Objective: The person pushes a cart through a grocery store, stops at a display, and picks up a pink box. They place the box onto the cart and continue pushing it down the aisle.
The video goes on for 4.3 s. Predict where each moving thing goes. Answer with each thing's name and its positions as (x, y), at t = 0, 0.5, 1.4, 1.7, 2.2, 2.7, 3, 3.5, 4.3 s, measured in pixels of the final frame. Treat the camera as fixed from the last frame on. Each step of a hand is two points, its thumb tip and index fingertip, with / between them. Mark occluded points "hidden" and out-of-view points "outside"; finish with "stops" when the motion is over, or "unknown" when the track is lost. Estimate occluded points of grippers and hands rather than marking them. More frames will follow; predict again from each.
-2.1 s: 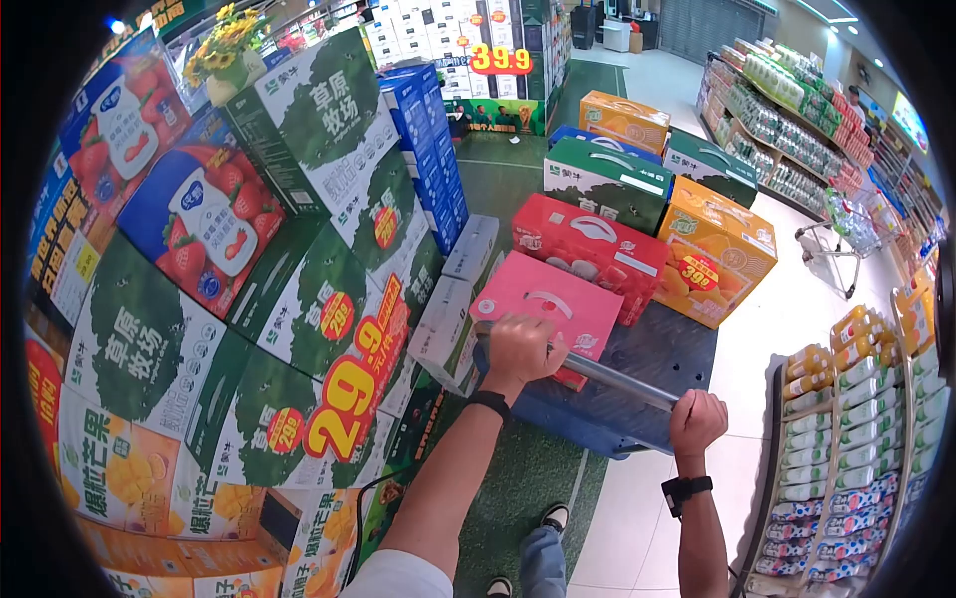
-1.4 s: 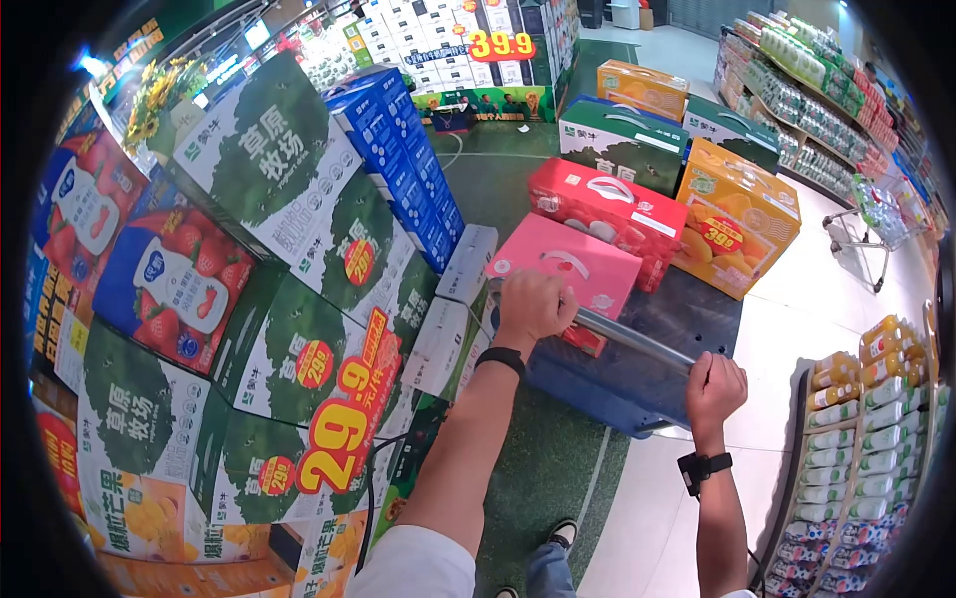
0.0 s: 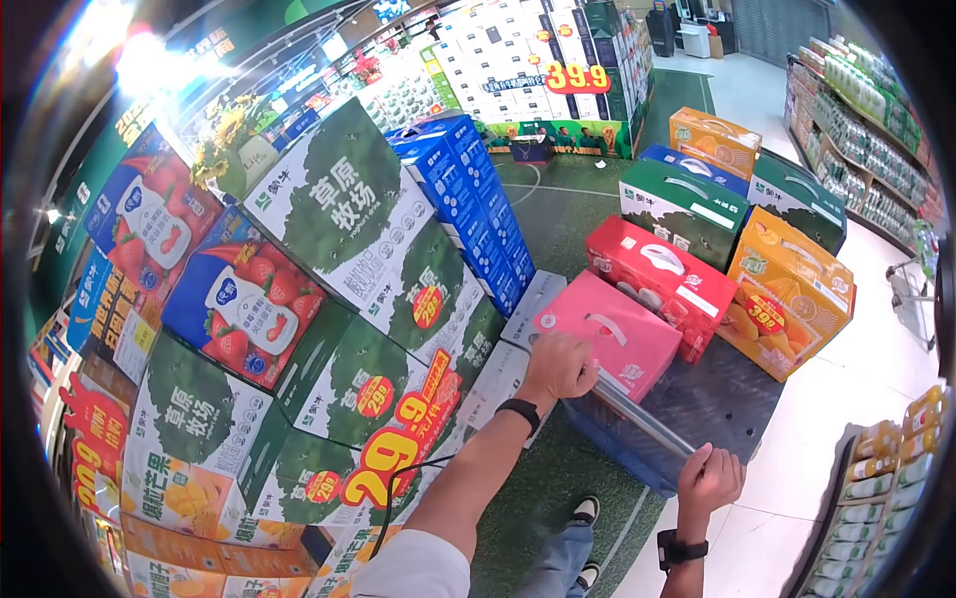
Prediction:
blue platform cart with metal handle: (692, 386) (684, 387) (670, 402) (671, 405) (670, 405) (682, 413) (686, 410) (666, 434) (605, 493)
left hand: (594, 361)/(579, 361) (589, 360)/(576, 360) (588, 359)/(573, 365) (587, 360)/(572, 363) (588, 360)/(574, 363) (587, 359)/(575, 363) (584, 357)/(575, 360) (635, 559)/(639, 557) unknown

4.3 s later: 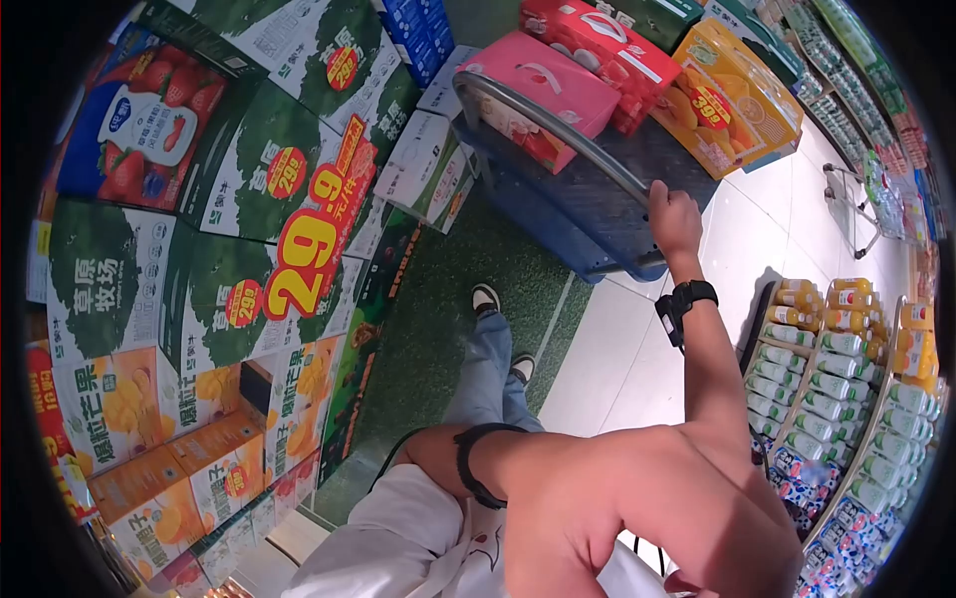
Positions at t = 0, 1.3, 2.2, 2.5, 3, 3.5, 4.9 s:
blue platform cart with metal handle: (597, 173) (611, 160) (640, 163) (641, 156) (627, 161) (590, 195) (543, 369)
left hand: outside (754, 528)/(749, 527) (584, 111)/(558, 113) (570, 112)/(541, 114) (565, 114)/(527, 106) (573, 121)/(558, 111) (508, 319)/(481, 312)
right hand: (659, 181)/(659, 205) (660, 188)/(658, 216) (659, 185)/(654, 210) (658, 183)/(655, 212) (655, 182)/(653, 208) (660, 184)/(662, 209) (621, 385)/(619, 388)

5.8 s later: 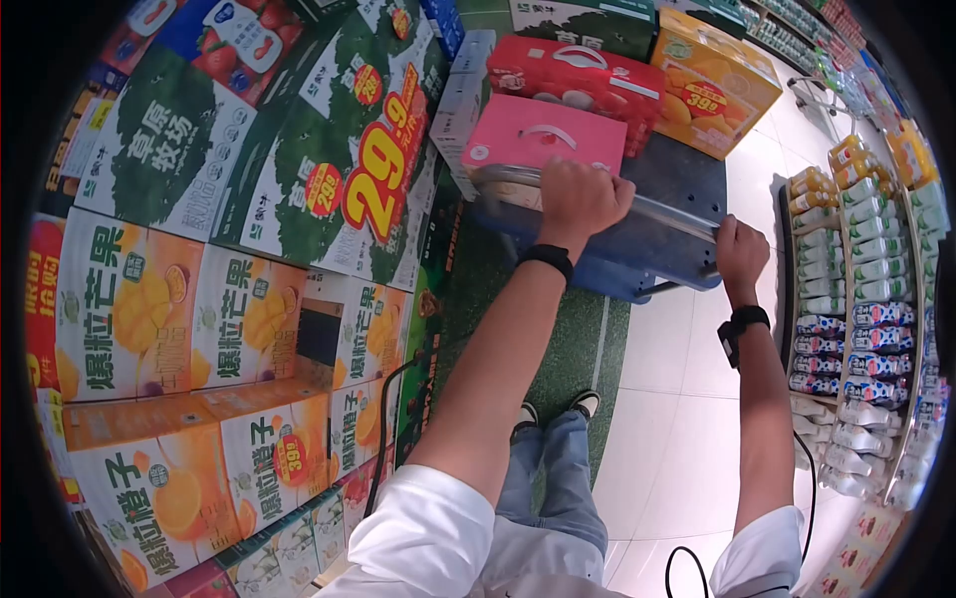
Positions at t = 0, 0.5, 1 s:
left hand: (616, 178)/(598, 188) (618, 218)/(603, 230) (619, 218)/(604, 228)
right hand: (728, 214)/(725, 233) (733, 252)/(731, 273) (733, 250)/(729, 269)

